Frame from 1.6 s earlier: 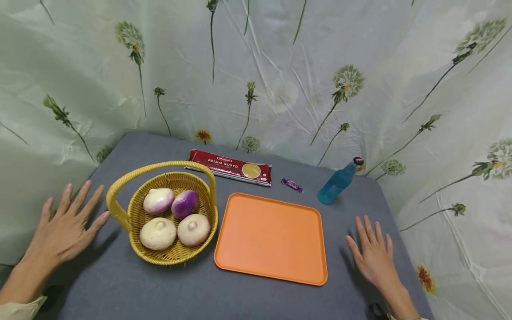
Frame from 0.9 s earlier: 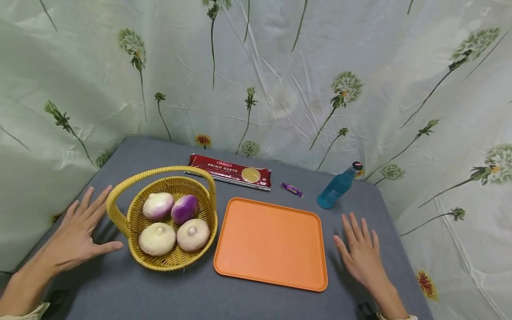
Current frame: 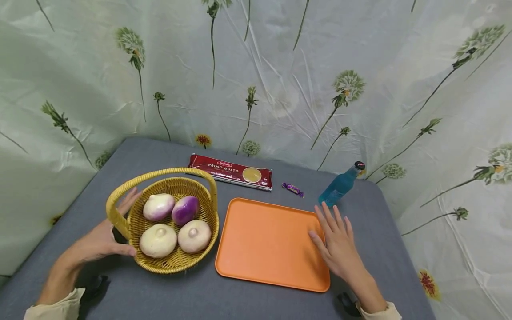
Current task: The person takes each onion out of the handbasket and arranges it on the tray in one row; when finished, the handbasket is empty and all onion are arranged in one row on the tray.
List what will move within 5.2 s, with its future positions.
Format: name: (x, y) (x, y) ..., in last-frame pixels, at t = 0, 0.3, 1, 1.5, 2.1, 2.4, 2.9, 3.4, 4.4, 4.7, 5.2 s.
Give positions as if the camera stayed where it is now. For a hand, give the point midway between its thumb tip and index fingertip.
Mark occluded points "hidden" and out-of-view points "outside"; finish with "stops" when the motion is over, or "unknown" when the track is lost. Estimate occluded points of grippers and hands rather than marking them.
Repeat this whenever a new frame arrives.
right hand: (311, 221) (298, 219) (263, 222) (235, 228) (210, 234) (203, 235) (190, 234) (185, 236) (182, 238) stops

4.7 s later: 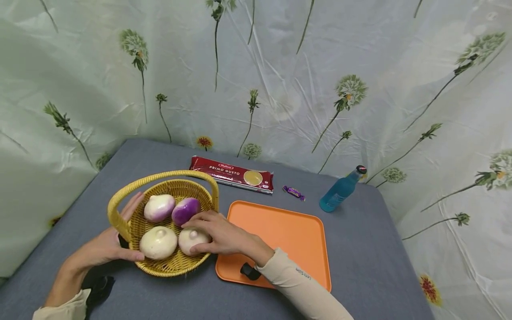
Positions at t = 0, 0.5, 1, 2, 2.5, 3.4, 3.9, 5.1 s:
pale onion with purple tinge: (194, 240) (194, 241) (195, 241) (197, 239) (210, 232) (235, 223) (243, 220) (244, 227)
right hand: (182, 241) (182, 243) (183, 243) (189, 240) (203, 234) (227, 223) (233, 220) (234, 227)

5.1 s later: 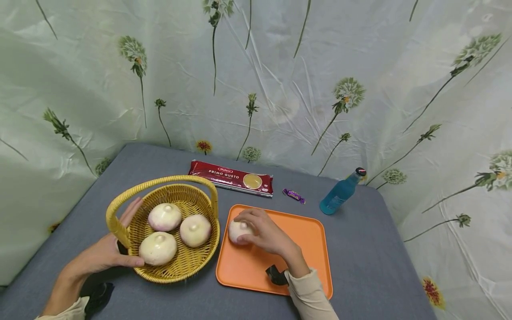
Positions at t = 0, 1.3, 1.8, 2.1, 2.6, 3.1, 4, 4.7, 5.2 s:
right hand: (233, 231) (230, 234) (230, 233) (230, 232) (223, 236) (205, 246) (182, 241) (177, 232) (178, 233)

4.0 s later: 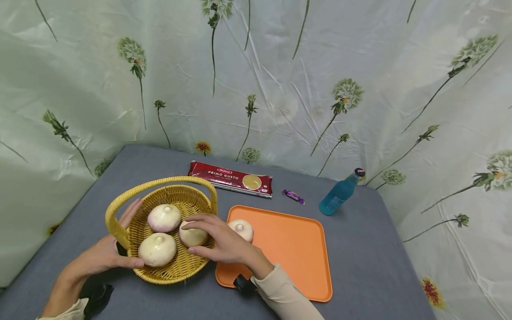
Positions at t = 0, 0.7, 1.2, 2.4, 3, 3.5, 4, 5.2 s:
purple and white onion: (194, 231) (194, 231) (194, 232) (194, 233) (194, 233) (192, 235) (190, 235) (215, 233)
right hand: (182, 242) (176, 233) (177, 233) (179, 236) (180, 237) (178, 239) (177, 241) (203, 239)

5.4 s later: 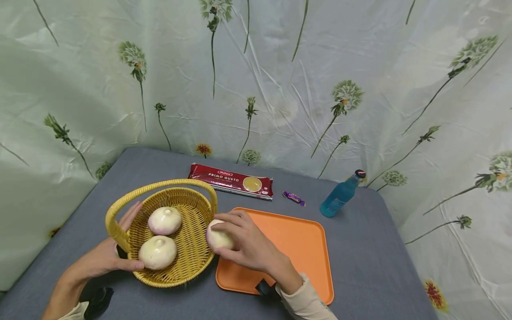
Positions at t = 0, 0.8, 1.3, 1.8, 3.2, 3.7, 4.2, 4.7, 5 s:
purple and white onion: (222, 235) (242, 231) (248, 231) (252, 231) (266, 232) (267, 233) stops
right hand: (210, 242) (229, 236) (236, 233) (239, 235) (254, 232) (256, 234) stops

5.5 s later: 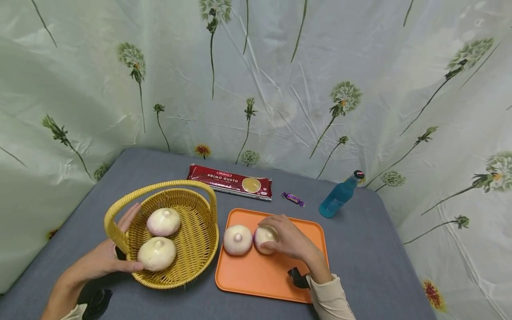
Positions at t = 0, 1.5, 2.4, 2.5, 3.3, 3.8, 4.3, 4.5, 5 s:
right hand: (257, 239) (256, 239) (251, 236) (249, 236) (215, 250) (203, 252) (185, 257) (177, 258) (157, 253)

